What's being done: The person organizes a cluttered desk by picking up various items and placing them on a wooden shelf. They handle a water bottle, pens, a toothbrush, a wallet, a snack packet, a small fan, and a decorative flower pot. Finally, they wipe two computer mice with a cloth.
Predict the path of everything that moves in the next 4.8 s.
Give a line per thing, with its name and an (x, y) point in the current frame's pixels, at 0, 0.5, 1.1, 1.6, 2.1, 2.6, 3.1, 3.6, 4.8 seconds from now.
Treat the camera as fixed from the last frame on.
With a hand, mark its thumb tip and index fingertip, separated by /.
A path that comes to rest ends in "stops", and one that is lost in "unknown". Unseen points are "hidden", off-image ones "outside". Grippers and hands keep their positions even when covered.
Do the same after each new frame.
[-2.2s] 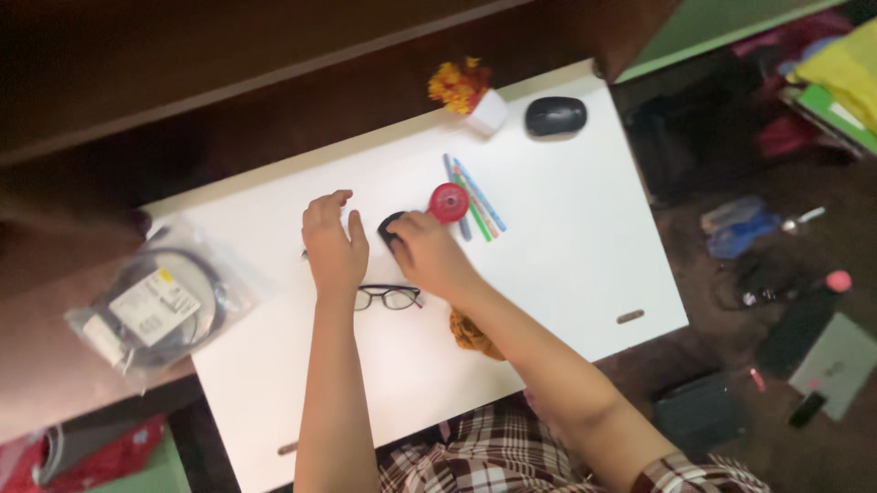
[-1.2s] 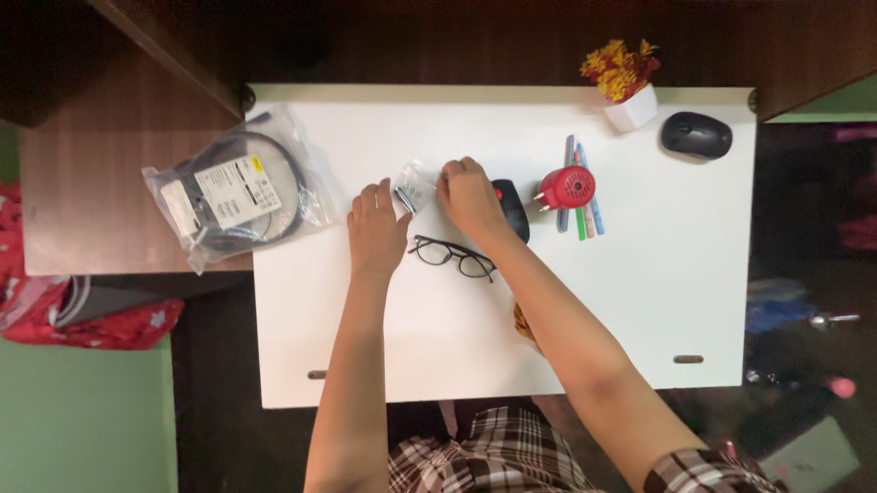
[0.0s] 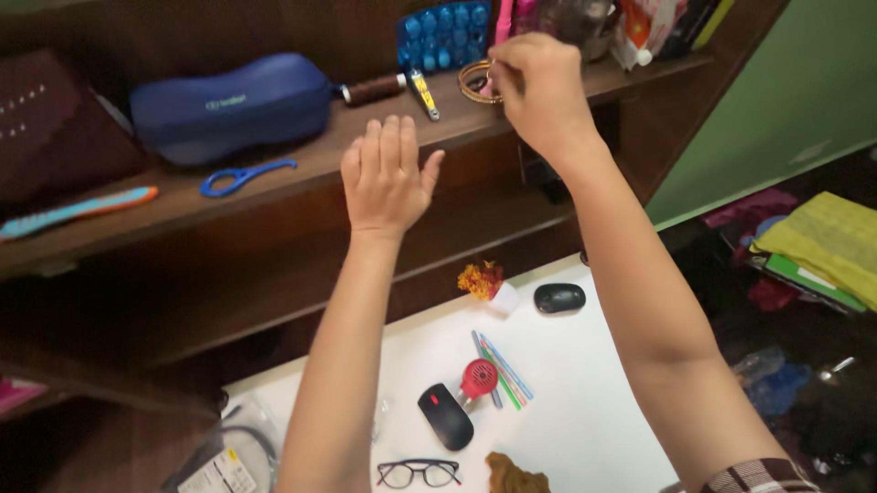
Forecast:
small clear bag of batteries: (381, 411) hidden hidden (366, 412) (363, 426) (335, 420) (427, 387) (593, 313) (588, 283)
left hand: (436, 150)/(404, 117) (442, 147)/(409, 116) (406, 209)/(394, 164) (329, 434)/(319, 414) (338, 458)/(320, 439) (301, 445)/(281, 419) (408, 449)/(387, 413) (601, 331)/(613, 318) (624, 274)/(612, 267)
right hand: (497, 62)/(491, 48) (487, 53)/(479, 41) (415, 249)/(414, 240) (351, 430)/(343, 407) (339, 442)/(331, 413) (309, 460)/(304, 419) (423, 466)/(414, 441) (655, 352)/(675, 333) (646, 294)/(632, 273)

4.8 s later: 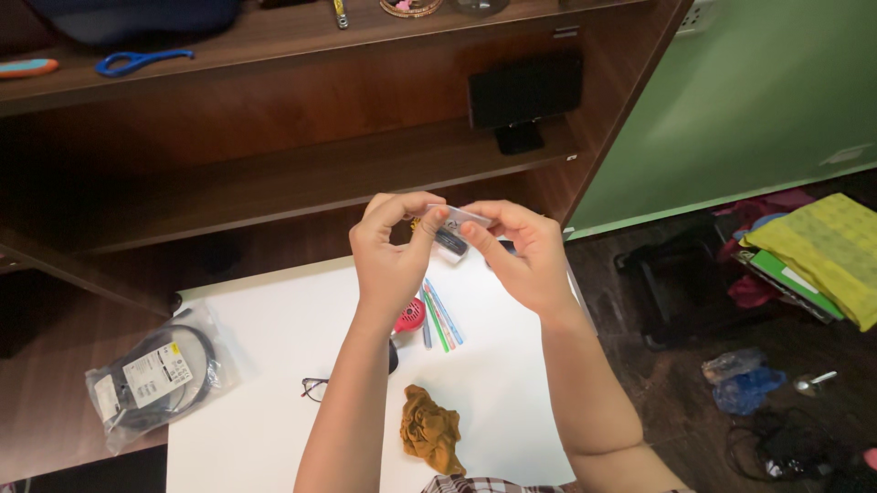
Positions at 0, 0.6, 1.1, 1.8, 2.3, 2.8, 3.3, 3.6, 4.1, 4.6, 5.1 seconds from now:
small clear bag of batteries: (454, 230) (376, 155) outside outside outside outside stops
left hand: (444, 211)/(439, 204) (357, 133)/(353, 128) (260, 25)/outside (243, 13)/(253, 14) (224, 16)/outside (276, 87)/(266, 61) (296, 267)/(287, 209) (314, 310)/(311, 256) (393, 356)/(379, 309) (402, 349)/(391, 304) (392, 353)/(392, 304)
right hand: (465, 233)/(460, 213) (380, 156)/(388, 141) outside outside outside (287, 116)/(276, 103) (337, 235)/(327, 202) (368, 298)/(357, 255) (407, 319)/(383, 292) (406, 337)/(402, 293) (391, 334)/(411, 305)

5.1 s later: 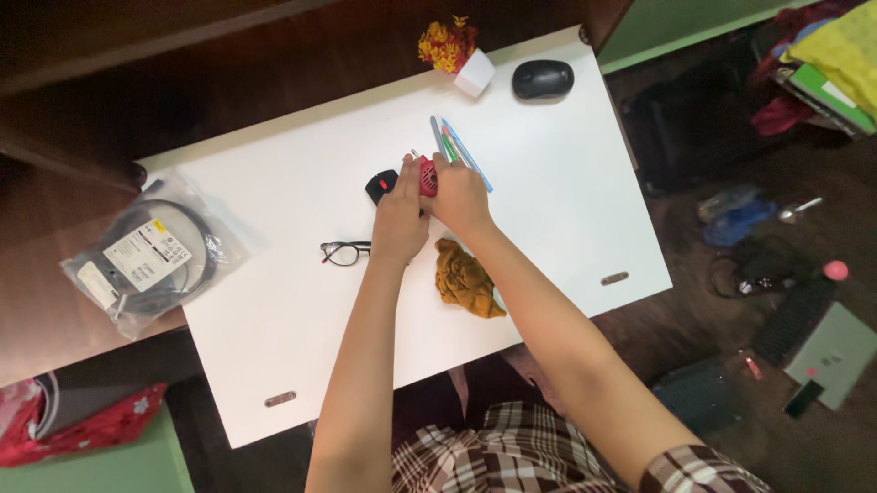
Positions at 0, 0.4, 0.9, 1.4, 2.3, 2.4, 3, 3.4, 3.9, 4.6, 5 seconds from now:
red plug-in device with vents: (428, 177) (427, 158) (363, 30) outside outside outside outside outside hidden hidden hidden
left hand: (420, 217)/(414, 161) (432, 206)/(411, 135) (391, 112)/outside outside outside outside outside (368, 54)/outside (388, 139)/(388, 71) (433, 207)/(426, 175) (468, 213)/(465, 191)
right hand: (416, 196)/(435, 161) (407, 172)/(437, 145) (314, 93)/outside outside outside outside outside (398, 49)/(394, 5) (433, 131)/(439, 78) (463, 189)/(482, 155) (474, 192)/(481, 167)

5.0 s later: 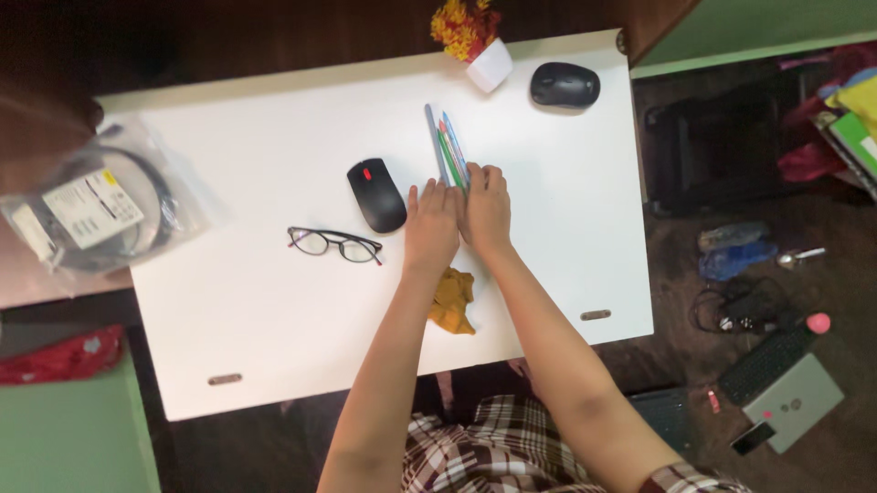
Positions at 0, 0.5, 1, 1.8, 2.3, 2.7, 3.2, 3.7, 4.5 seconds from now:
white pot with yellow and red flowers: (474, 44) (474, 44) (474, 44) (474, 44) (474, 44) (474, 44) (474, 44) (463, 48) (230, 65)
left hand: (448, 213)/(450, 188) (454, 205)/(444, 175) (454, 203)/(440, 174) (458, 202)/(438, 175) (452, 201)/(437, 178) (456, 201)/(443, 185) (459, 201)/(449, 181) (451, 199)/(446, 178) (241, 169)/(166, 96)
right hand: (459, 191)/(471, 165) (459, 182)/(461, 161) (458, 184)/(462, 162) (460, 188)/(465, 165) (456, 187)/(465, 158) (464, 183)/(472, 170) (484, 125)/(504, 81) (471, 92)/(499, 35) (225, 185)/(220, 97)

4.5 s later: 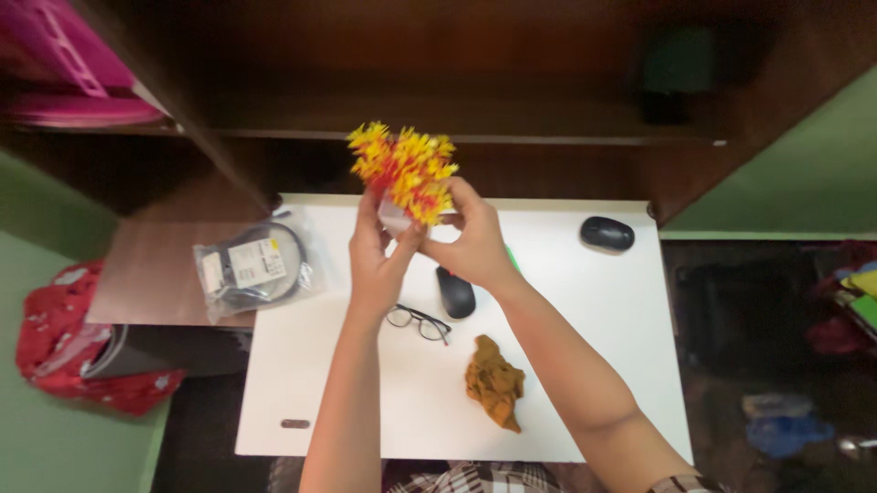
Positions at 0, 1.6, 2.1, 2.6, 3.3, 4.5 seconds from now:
white pot with yellow and red flowers: (403, 181) outside outside outside outside outside
left hand: (417, 228)/(388, 185) outside outside outside outside outside
right hand: (406, 235)/(420, 188) outside unknown

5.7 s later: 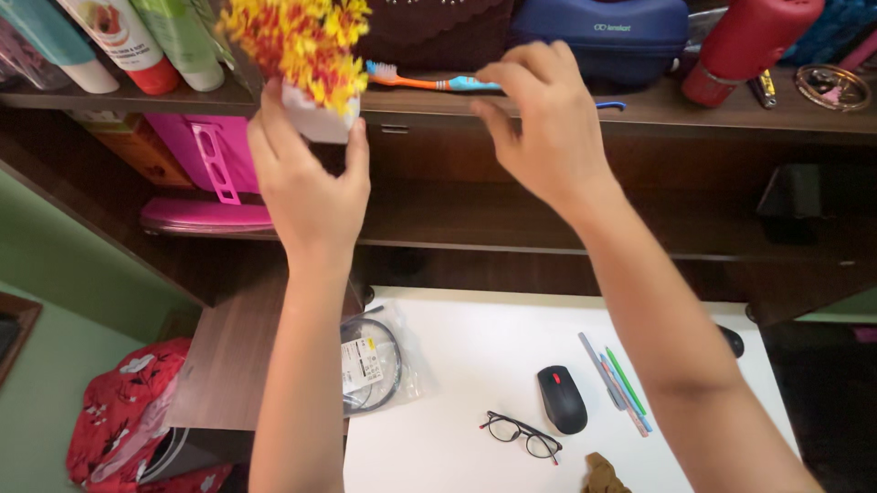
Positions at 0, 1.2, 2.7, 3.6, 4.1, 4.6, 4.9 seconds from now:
white pot with yellow and red flowers: (307, 63) (422, 308) (408, 325) stops
black cable in labeled plastic bag: (367, 363) (346, 376) (309, 369) stops
black mouse with red wheel: (562, 398) (562, 398) (562, 398) (620, 420) (662, 445) (695, 448) (733, 462)
mustard brown cloth: (603, 475) (603, 475) (603, 475) (603, 475) (603, 475) outside outside
left hand: (356, 123)/(274, 87) (401, 400)/(384, 377) (492, 428)/(474, 400) (550, 457)/(524, 427) (588, 479)/(567, 456) (630, 417)/(627, 380) (636, 422)/(659, 377)
right hand: (482, 107)/(485, 81) (419, 331)/(435, 288) (498, 379)/(506, 341) (597, 440)/(612, 398) (636, 464)/(644, 422) outside outside

